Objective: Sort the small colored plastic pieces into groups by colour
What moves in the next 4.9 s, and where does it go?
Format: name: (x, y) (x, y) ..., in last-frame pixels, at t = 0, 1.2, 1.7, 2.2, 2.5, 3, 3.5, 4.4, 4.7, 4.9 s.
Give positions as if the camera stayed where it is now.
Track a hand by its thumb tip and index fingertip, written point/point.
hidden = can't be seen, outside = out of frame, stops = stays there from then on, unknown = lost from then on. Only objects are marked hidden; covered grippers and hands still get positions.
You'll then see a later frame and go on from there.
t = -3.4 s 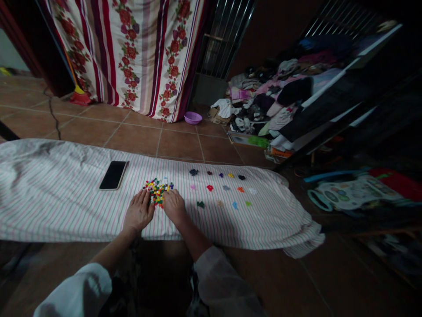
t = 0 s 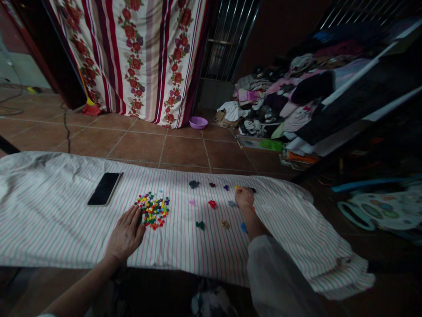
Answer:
right hand: (238, 192)/(236, 191) (237, 191)/(236, 185) (241, 192)/(241, 185) (227, 191)/(223, 187) (189, 206)/(184, 203) (168, 218)/(162, 213) stops

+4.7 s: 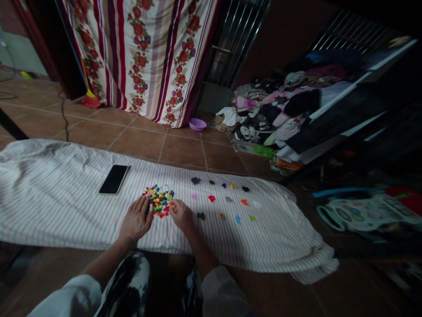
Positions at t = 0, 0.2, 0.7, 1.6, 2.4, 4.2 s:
small yellow plastic piece: (169, 205) (169, 203) (170, 205) (176, 204) (232, 190) (234, 188)
right hand: (173, 208)/(169, 205) (173, 208)/(168, 205) (173, 209)/(169, 207) (178, 208)/(174, 207) (233, 190)/(230, 190) (233, 188)/(233, 188)

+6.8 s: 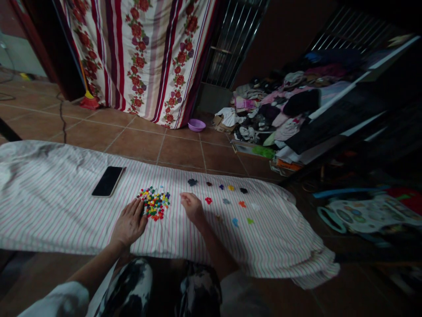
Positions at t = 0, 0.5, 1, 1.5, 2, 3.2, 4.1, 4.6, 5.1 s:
right hand: (185, 200)/(180, 196) (172, 207)/(168, 202) (170, 208)/(167, 201) (169, 208)/(163, 200) (169, 208)/(165, 200) (170, 207)/(165, 200) (168, 205)/(164, 198) (168, 205)/(165, 201) (171, 204)/(168, 203)

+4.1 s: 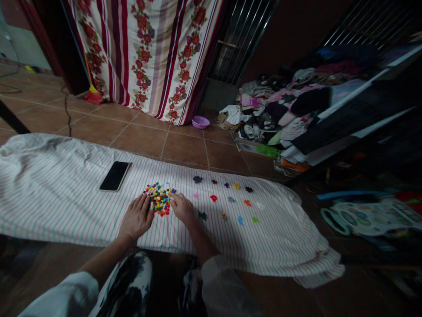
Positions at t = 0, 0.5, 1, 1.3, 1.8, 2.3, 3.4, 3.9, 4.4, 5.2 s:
small yellow plastic piece: hidden (171, 198) (175, 199) (175, 199) (178, 199) (190, 197) (230, 191) (238, 190) stops
right hand: (173, 201)/(169, 194) (174, 201)/(170, 198) (176, 201)/(174, 199) (177, 200)/(174, 199) (181, 199)/(176, 201) (192, 196)/(189, 194) (230, 191)/(229, 190) (241, 193)/(240, 190) stops

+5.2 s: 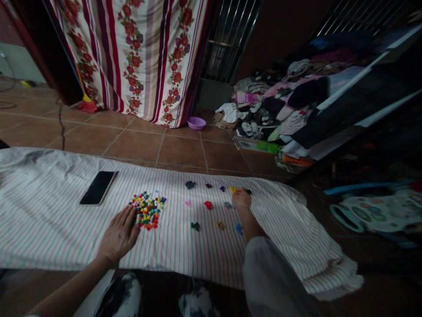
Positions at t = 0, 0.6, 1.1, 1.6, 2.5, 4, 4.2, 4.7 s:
small yellow plastic piece: hidden hidden hidden hidden hidden hidden (171, 195) (193, 189)
right hand: (236, 194)/(234, 192) (237, 193)/(234, 191) (232, 187)/(230, 183) (168, 204)/(163, 202) (161, 203)/(157, 204) unknown

